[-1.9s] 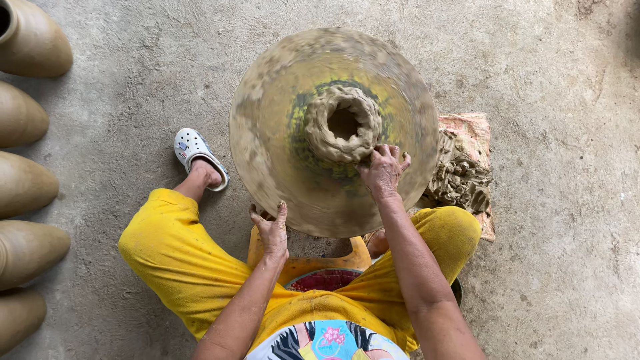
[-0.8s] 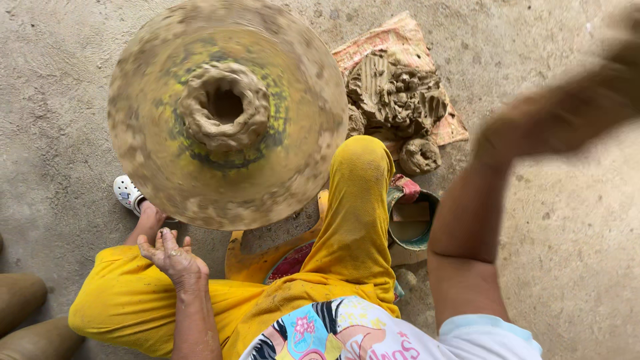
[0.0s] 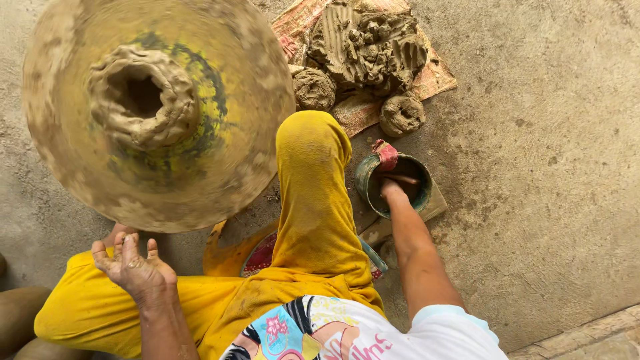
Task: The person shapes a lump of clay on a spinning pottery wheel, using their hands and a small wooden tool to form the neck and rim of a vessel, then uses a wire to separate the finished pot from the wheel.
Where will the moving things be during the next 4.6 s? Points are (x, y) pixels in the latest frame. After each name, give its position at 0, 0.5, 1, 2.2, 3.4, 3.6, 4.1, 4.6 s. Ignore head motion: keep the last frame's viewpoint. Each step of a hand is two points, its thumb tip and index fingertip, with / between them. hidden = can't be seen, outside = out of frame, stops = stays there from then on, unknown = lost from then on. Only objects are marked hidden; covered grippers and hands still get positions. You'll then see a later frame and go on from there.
round pottery wheel: (158, 105) (153, 109) (144, 113) (151, 122) (198, 106) (192, 108) (199, 109) (181, 110)
hollow wet clay vessel: (142, 97) (135, 102) (130, 104) (133, 107) (141, 99) (155, 103) (190, 97) (193, 97)
left hand: (129, 240)/(94, 241) (139, 238)/(106, 227) (223, 243)/(212, 217) (252, 254)/(245, 229) (145, 181)/(133, 201) (151, 187)/(144, 206) (189, 199)/(206, 202) (250, 222)/(261, 217)
right hand: (370, 185)/(375, 182) (366, 182)/(370, 180) (365, 158)/(364, 156) (348, 161)/(346, 158) (177, 150)/(146, 123) (148, 112)/(123, 81) (188, 85)/(185, 49) (191, 90)/(189, 51)

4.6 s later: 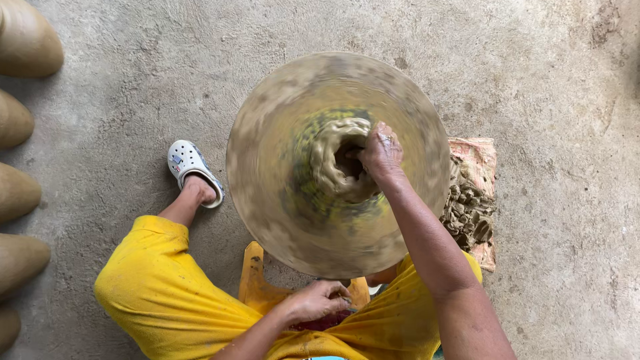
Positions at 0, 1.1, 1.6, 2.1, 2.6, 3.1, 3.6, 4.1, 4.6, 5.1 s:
left hand: (349, 302)/(348, 296) (240, 135)/(214, 129) (264, 200)/(221, 196) (266, 223)/(238, 222) (242, 175)/(214, 172) (236, 130)/(214, 120) (270, 243)/(245, 247) (241, 191)/(218, 190) (238, 155)/(203, 142) (262, 215)/(224, 216)

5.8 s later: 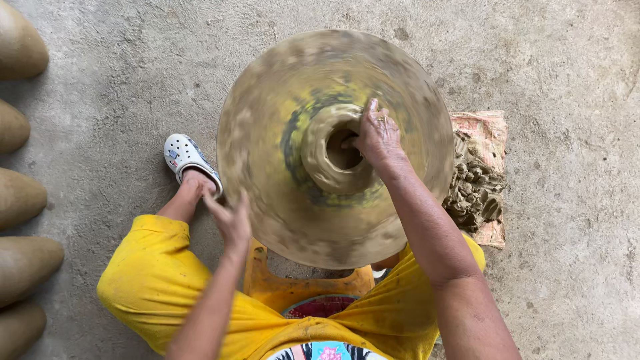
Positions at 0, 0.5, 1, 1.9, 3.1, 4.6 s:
round pottery wheel: (335, 149) (333, 149) (335, 147) (332, 148) (320, 128) (357, 158)
hollow wet clay vessel: (342, 148) (342, 146) (341, 145) (340, 147) (318, 125) (357, 152)
left hand: (246, 188)/(206, 187) (269, 220)/(237, 217) (262, 217)/(244, 212) (271, 241)/(245, 228) (251, 248)/(237, 231) (282, 251)/(281, 231)
right hand: (346, 147)/(373, 107) (344, 144)/(371, 103) (343, 144)/(371, 104) (342, 147)/(373, 104) (496, 149)/(505, 129) (383, 285)/(379, 279)

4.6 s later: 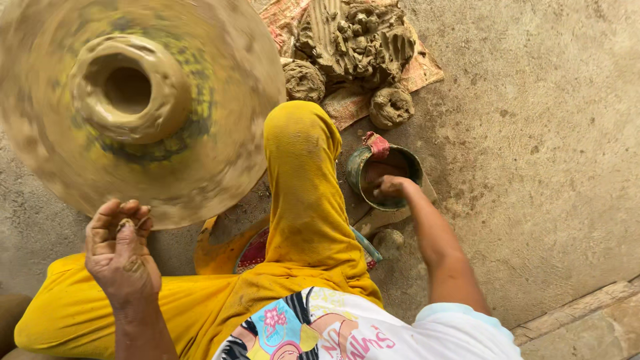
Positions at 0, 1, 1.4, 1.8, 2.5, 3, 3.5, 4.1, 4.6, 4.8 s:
round pottery wheel: (140, 95) (102, 81) (130, 78) (107, 81) (108, 74) (102, 74) (101, 74) (98, 77) (96, 79) (100, 71)
hollow wet clay vessel: (130, 89) (88, 72) (117, 69) (99, 70) (99, 72) (90, 71) (83, 71) (85, 76) (83, 77) (88, 68)
red cloth strip: (377, 145) (377, 145) (377, 145) (377, 145) (353, 121) (378, 154) hidden hidden hidden hidden
left hand: (129, 222)/(115, 206) (65, 154)/(31, 139) (142, 183)/(111, 180) (101, 174)/(44, 158) (109, 175)/(56, 163) (86, 168)/(30, 160) (84, 172)/(33, 163) (85, 176)/(42, 165) (73, 177)/(29, 159) (68, 157)/(23, 137)
right hand: (374, 192)/(371, 189) (356, 218)/(367, 194) (371, 160)/(384, 142) (355, 205)/(366, 183) (357, 122)/(363, 102) (400, 149)/(401, 142) (355, 147)/(354, 150) (354, 142)/(354, 146) (359, 140)/(358, 146) (354, 143)/(353, 151)

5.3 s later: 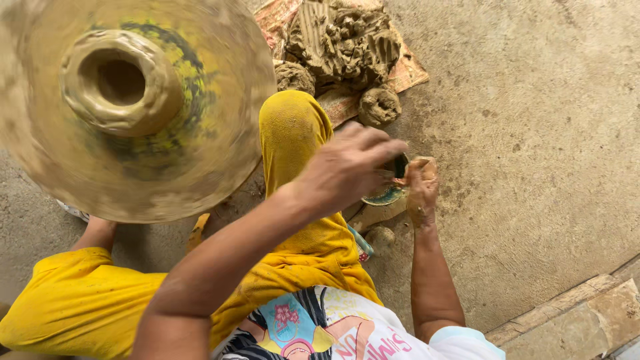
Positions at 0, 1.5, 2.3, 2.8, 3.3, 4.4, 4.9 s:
round pottery wheel: (130, 86) (124, 81) (129, 89) (126, 90) (124, 91) (172, 99) (160, 98)
hollow wet clay vessel: (122, 82) (115, 72) (121, 83) (120, 84) (118, 85) (169, 85) (159, 82)
red cloth strip: (398, 182) hidden hidden (466, 163) (476, 146) (240, 2) (56, 5)
left hand: (381, 174)/(399, 147) (399, 190)/(400, 189) (414, 186)/(413, 188) (462, 153)/(474, 158) (474, 138)/(484, 137) (89, 139)/(53, 142) (154, 190)/(137, 199)
right hand: (419, 163)/(410, 172) (368, 203)/(367, 190) (374, 198)/(374, 189) (381, 180)/(382, 164) (392, 163)/(399, 149) outside outside

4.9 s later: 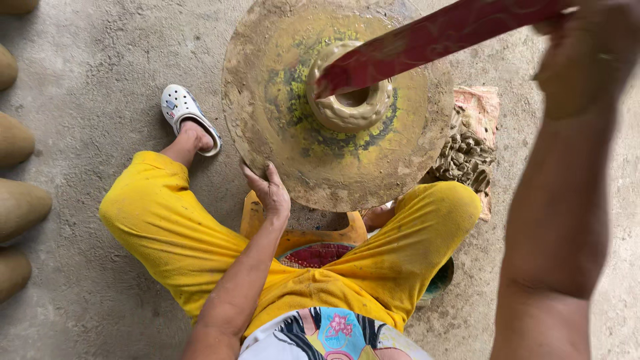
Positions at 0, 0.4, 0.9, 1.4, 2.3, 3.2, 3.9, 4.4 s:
round pottery wheel: (338, 98) (338, 105) (341, 111) (342, 111) (339, 112) stops
hollow wet clay vessel: (350, 87) (354, 96) (351, 104) (351, 107) (352, 108) (349, 106) stops
red cloth strip: (430, 42) (383, 83) (361, 93) (360, 99) (359, 102) stops
left hand: (267, 162)/(239, 155) (250, 87)/(207, 62) (254, 114)/(221, 100) (247, 104)/(224, 99) (263, 152)/(230, 152) (288, 187)/(258, 186) (267, 170)/(244, 173) (256, 162)/(230, 164)
right hand: (533, 36)/(537, 22) (405, 65)/(418, 44) (363, 98)/(378, 77) (364, 101)/(382, 87) stops

